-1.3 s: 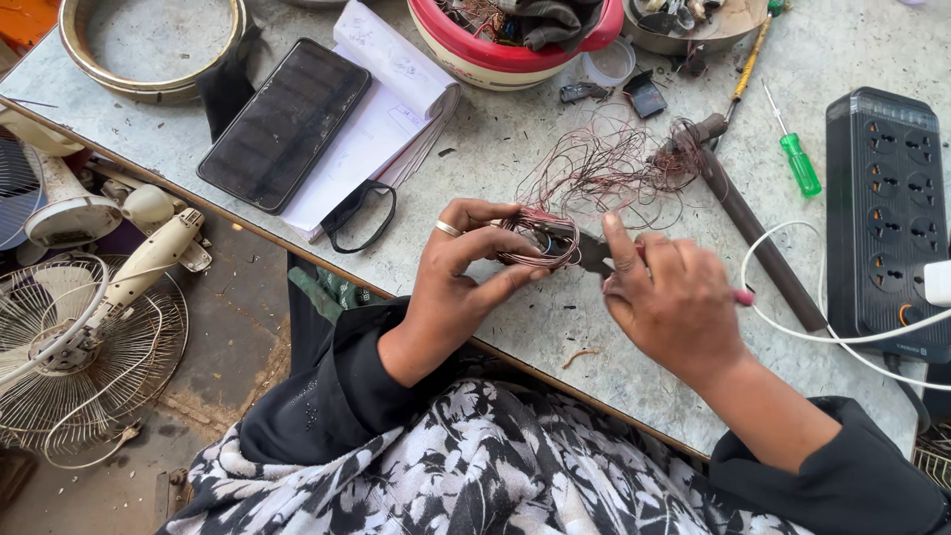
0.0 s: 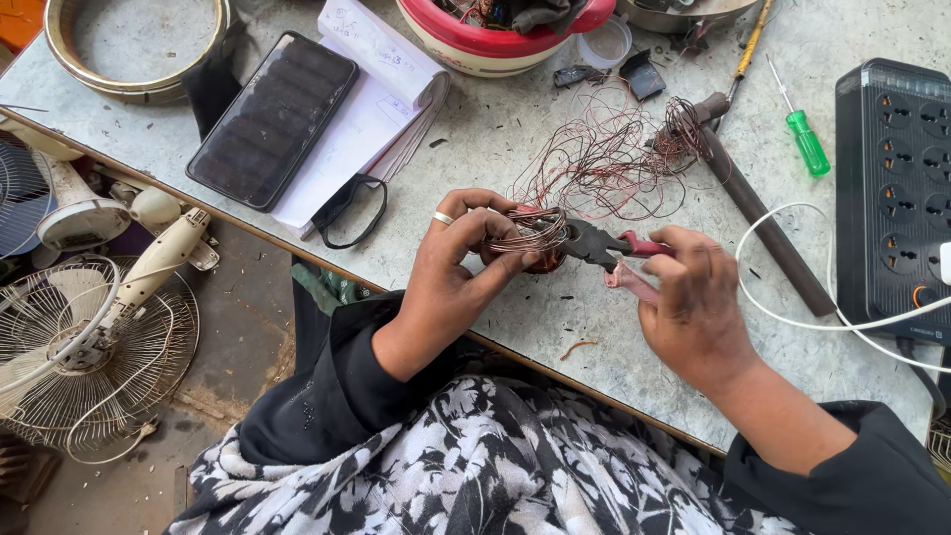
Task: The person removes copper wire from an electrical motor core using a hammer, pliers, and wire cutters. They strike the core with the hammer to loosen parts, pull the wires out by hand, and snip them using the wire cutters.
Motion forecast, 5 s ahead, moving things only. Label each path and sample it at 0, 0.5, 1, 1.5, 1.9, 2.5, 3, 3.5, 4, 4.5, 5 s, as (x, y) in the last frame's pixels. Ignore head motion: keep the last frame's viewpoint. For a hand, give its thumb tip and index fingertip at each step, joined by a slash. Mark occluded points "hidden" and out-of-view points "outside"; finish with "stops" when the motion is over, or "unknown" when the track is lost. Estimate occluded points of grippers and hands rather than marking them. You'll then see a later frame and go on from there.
motor core with copper windings: (529, 241) (526, 244) (526, 242) (527, 242) (530, 252) (530, 264) (518, 262) (526, 256) (524, 281) (523, 293) (510, 272)
pink-handled cutting pliers: (618, 256) (617, 258) (621, 260) (624, 260) (630, 272) (624, 287) (611, 283) (621, 272) (622, 273) (616, 282) (603, 286)
left hand: (533, 259)/(515, 244) (524, 248)/(510, 235) (520, 246)/(506, 238) (518, 244)/(507, 238) (518, 241)/(510, 235) (521, 250)/(522, 233) (512, 253)/(514, 239) (533, 271)/(526, 231) (550, 293)/(555, 246) (531, 272)/(541, 255) (512, 231)/(515, 235)
right hand: (631, 284)/(646, 261) (648, 303)/(623, 257) (628, 301)/(638, 268) (629, 285)/(665, 238) (644, 293)/(648, 257) (638, 321)/(636, 247) (618, 317)/(640, 246) (623, 288)/(660, 251) (630, 261)/(662, 227) (618, 296)/(633, 248) (616, 335)/(650, 246)

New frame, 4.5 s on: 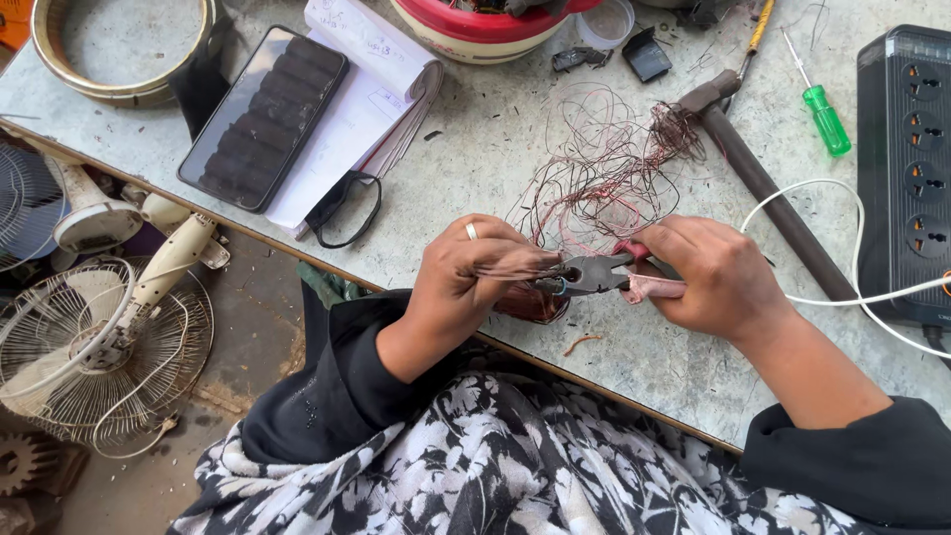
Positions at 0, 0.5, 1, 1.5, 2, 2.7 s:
motor core with copper windings: (526, 288) (512, 268) (508, 265) (536, 237) (535, 240) (519, 242)
pink-handled cutting pliers: (624, 273) (610, 278) (611, 278) (641, 263) (628, 274) (659, 304)
tangle of loose copper wire: (606, 178) (606, 178) (606, 178) (633, 141) (628, 167) (628, 167)
left hand: (534, 267)/(544, 249) (513, 226)/(517, 229) (504, 221)/(512, 232) (554, 285)/(518, 173) (533, 256)/(527, 211) (493, 223)/(490, 204)
right hand: (626, 288)/(641, 238) (625, 328)/(658, 236) (619, 319)/(641, 244) (643, 292)/(659, 253) (634, 336)/(630, 283) (644, 319)/(655, 273)

